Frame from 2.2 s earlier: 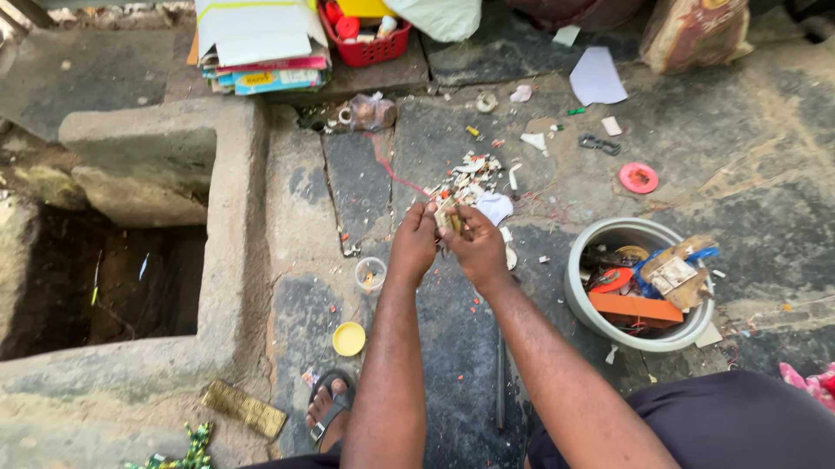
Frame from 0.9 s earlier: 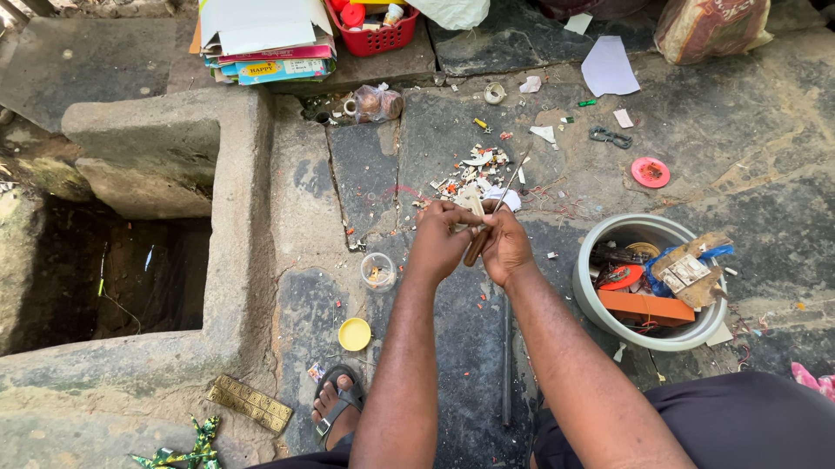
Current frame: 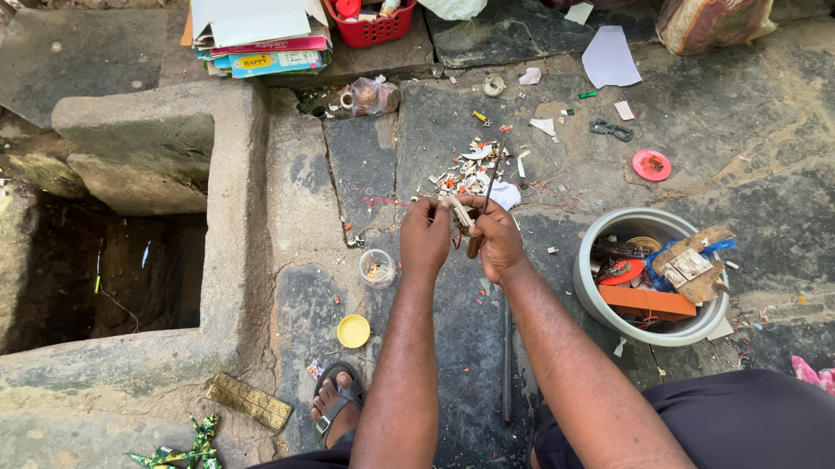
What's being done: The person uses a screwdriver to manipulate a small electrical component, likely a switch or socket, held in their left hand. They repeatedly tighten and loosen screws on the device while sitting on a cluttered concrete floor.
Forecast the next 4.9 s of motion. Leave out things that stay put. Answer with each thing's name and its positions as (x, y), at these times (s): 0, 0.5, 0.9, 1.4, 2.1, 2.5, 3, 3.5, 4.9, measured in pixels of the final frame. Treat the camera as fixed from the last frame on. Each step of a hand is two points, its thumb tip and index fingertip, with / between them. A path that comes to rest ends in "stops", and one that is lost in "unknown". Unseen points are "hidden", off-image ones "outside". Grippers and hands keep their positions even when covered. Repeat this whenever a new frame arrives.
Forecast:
cream electrical switch plate with red wire: (459, 211) (459, 213) (456, 214) (453, 216) (446, 219) (444, 221) (439, 227) (435, 239) (467, 326)
wooden-handled screwdriver: (487, 199) (486, 200) (483, 201) (479, 204) (473, 205) (472, 208) (473, 210) (464, 223) (496, 335)
left hand: (445, 205)/(442, 211) (446, 207)/(441, 212) (444, 208)/(440, 213) (439, 208)/(438, 217) (432, 212)/(433, 218) (429, 212)/(431, 219) (419, 221)/(424, 224) (428, 236)/(427, 224) (449, 327)/(452, 329)
right hand: (475, 228)/(459, 202) (472, 229)/(458, 204) (470, 230)/(456, 203) (467, 232)/(452, 207) (460, 235)/(445, 209) (458, 237)/(443, 212) (457, 236)/(445, 212) (452, 245)/(440, 228) (473, 309)/(463, 315)

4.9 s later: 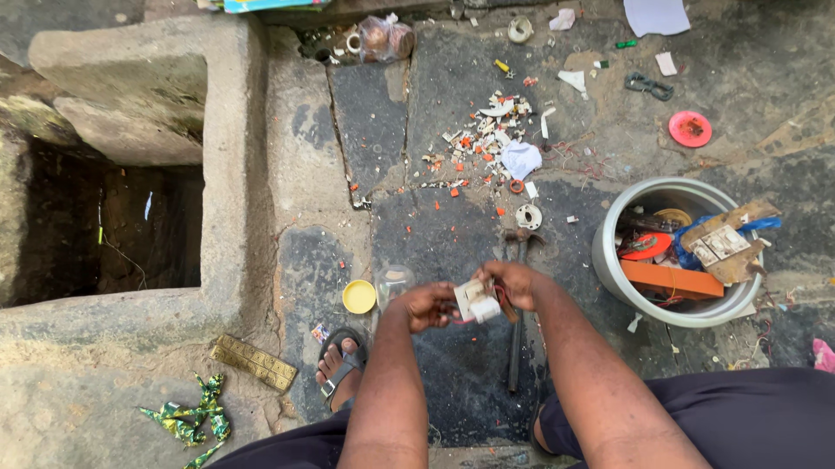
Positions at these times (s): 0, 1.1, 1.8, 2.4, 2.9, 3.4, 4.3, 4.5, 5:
cream electrical switch plate with red wire: (476, 301) (498, 334) (456, 285) stops
wooden-handled screwdriver: (506, 304) (486, 306) (418, 339) (418, 339) (418, 339) (418, 339) (418, 339) (409, 316) (427, 298)
small clear plastic jar: (394, 283) (394, 283) (394, 283) (333, 206) (378, 243) stops
small orange and brass switch part: hidden (394, 353) (389, 332) (386, 314) (386, 255) (385, 251) (365, 252) stops
left hand: (458, 295)/(461, 297) (376, 308)/(382, 311) (401, 345)/(392, 333) (376, 305)/(377, 306) (374, 258)/(377, 250) (380, 258)/(374, 247) (389, 322)/(388, 323) (396, 338)/(389, 335) (442, 342)/(449, 333)
right hand: (483, 279)/(473, 283) (488, 317)/(501, 311) (418, 285)/(402, 261) (375, 251)/(353, 235) (385, 282)/(389, 244) (423, 247)/(417, 238) (432, 236)/(430, 241) (428, 248)/(430, 247) (393, 244)/(396, 241)

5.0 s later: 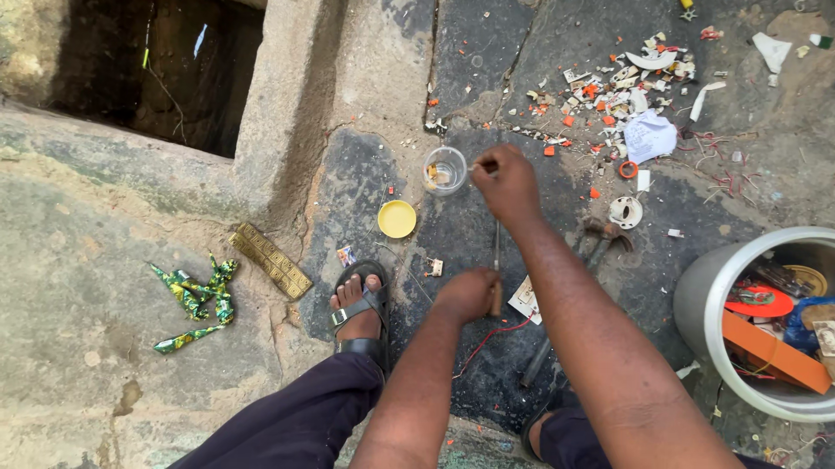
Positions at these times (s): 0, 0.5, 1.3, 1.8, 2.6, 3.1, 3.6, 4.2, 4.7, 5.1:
cream electrical switch plate with red wire: (524, 300) (524, 300) (524, 300) (524, 300) (524, 300) (524, 300) (524, 300) (524, 300) (544, 323) (535, 310)
wooden-handled screwdriver: (497, 264) (510, 281) (510, 281) (510, 281) (510, 281) (510, 259) (510, 249) (490, 293) (480, 276) (475, 290)
round yellow lid: (397, 219) (397, 219) (397, 219) (397, 219) (397, 219) (399, 212) (363, 223) stops
small white terminal block: (433, 267) (439, 269) hidden hidden (447, 175) (458, 172) stops
left hand: (487, 288)/(498, 280) (436, 276)/(438, 257) (433, 275)/(427, 278) (432, 286)/(431, 281) (418, 158)/(429, 162) (411, 227)/(408, 217) (406, 241)/(400, 226) (465, 269)/(460, 265) (474, 266)/(460, 255) (503, 271)/(508, 263)
right hand: (477, 171)/(482, 167) (476, 216)/(481, 220) (455, 284)/(446, 274) (455, 275)/(459, 269) (470, 168)/(466, 159) (464, 230)/(461, 223) (499, 256)/(511, 247) (483, 286)/(479, 270) (533, 292)/(545, 281) (535, 274)/(536, 267)

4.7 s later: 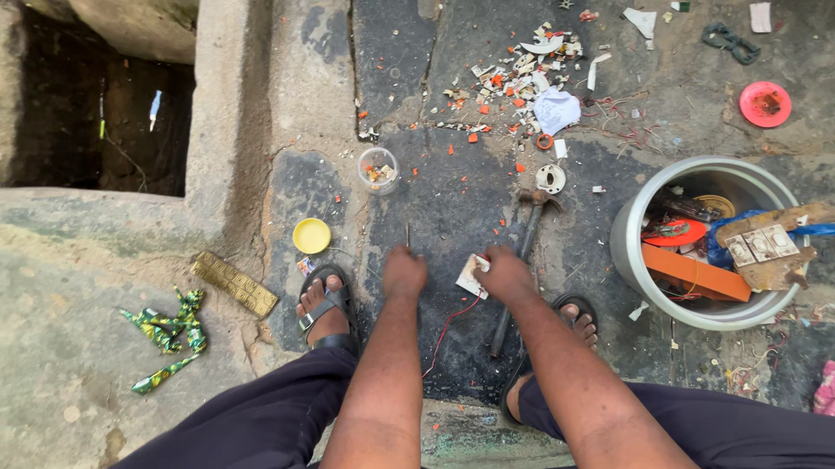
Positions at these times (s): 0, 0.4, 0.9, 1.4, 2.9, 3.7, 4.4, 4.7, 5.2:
cream electrical switch plate with red wire: (474, 276) (461, 257) (448, 295) (441, 306) (427, 256) (447, 261) (441, 245) (439, 243) (464, 260)
wooden-handled screwdriver: (407, 241) (407, 250) (405, 259) (415, 268) (414, 287) stops
left hand: (420, 257)/(407, 251) (446, 256)/(450, 250) (428, 289)/(434, 283) (423, 304)/(423, 308) (418, 242)/(421, 234) (445, 245)/(429, 228) (431, 228)/(419, 226) (430, 226)/(417, 222) (456, 238)/(453, 225)
right hand: (475, 270)/(485, 258) (470, 250)/(471, 244) (465, 272)/(466, 268) (453, 244)/(460, 242) (448, 225)/(441, 229) (474, 231)/(466, 212) (460, 229)/(456, 212) (463, 226)/(456, 214) (465, 218)/(453, 225)

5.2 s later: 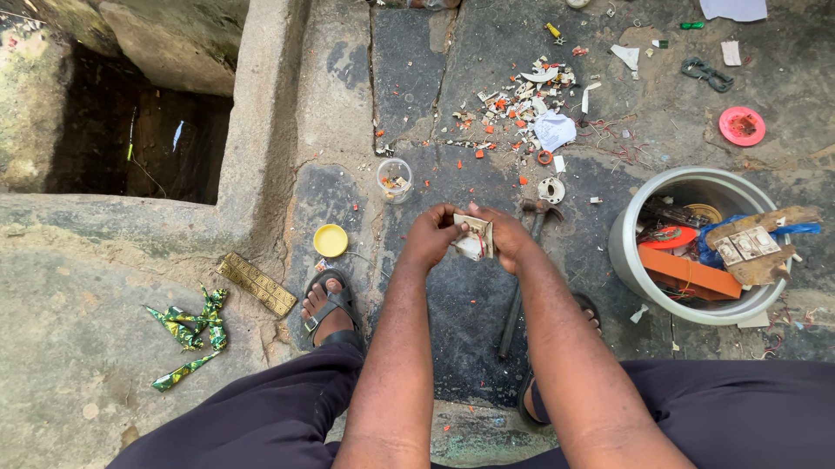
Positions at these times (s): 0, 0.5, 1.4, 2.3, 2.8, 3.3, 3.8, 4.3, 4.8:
cream electrical switch plate with red wire: (474, 236) (473, 231) (438, 223) (446, 225) (404, 234) (413, 223) (395, 171) (386, 164) (383, 162)
wooden-handled screwdriver: (423, 289) (423, 289) (423, 289) (423, 289) (423, 289) (449, 263) (483, 171) (495, 179) (429, 192)
left hand: (466, 227)/(463, 217) (467, 222)/(465, 208) (405, 192)/(440, 196) (421, 181)/(454, 198) (361, 202)/(396, 214) (384, 203)/(413, 200) (346, 152)/(390, 140) (338, 146)/(382, 134) (334, 145)/(381, 135)
right hand: (474, 205)/(463, 216) (476, 209)/(467, 215) (444, 203)/(457, 210) (457, 197)/(466, 204) (445, 272)/(461, 260) (454, 274)/(462, 265) (473, 172)/(474, 183) (488, 187)/(478, 177) (439, 206)/(447, 198)

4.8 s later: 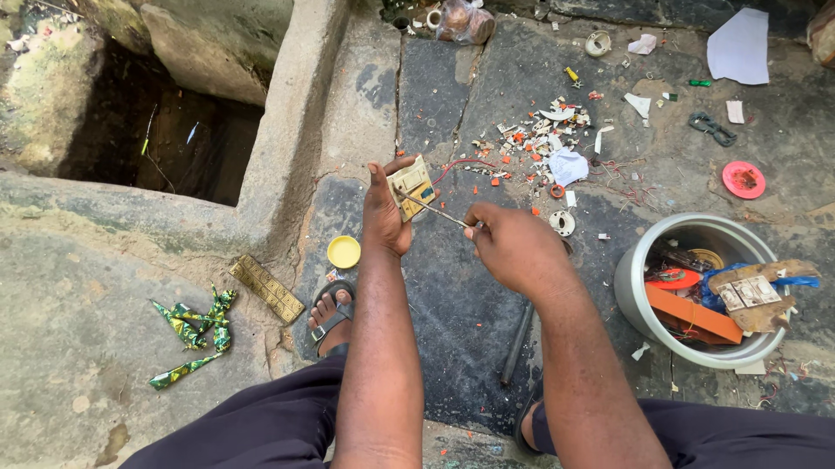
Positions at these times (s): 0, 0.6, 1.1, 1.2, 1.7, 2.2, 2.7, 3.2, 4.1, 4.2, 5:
cream electrical switch plate with red wire: (412, 188) (411, 191) (414, 190) (414, 191) (418, 187) (420, 187) (423, 190) (418, 201) (421, 195) (427, 192) (419, 206)
wooden-handled screwdriver: (457, 220) (463, 219) (468, 214) (469, 217) (472, 211) (475, 210) (477, 213) (476, 210) (465, 199) (472, 197) (496, 200)
left hand: (369, 168)/(411, 162) (371, 167)/(412, 165) (385, 179)/(402, 171) (390, 180)/(402, 171) (397, 170)/(407, 168) (401, 173)/(408, 170) (405, 176)/(411, 172) (407, 182)/(413, 182) (409, 180)/(415, 180) (413, 176)/(419, 176) (411, 190)/(417, 192)
right hand: (468, 234)/(474, 228) (477, 230)/(482, 225) (484, 229)/(489, 222) (483, 229)/(488, 223) (486, 223)/(491, 220) (490, 223)/(494, 221) (491, 227)/(494, 223) (504, 223)/(496, 219) (487, 211)/(483, 205) (482, 208)/(488, 208) (479, 212)/(476, 195)

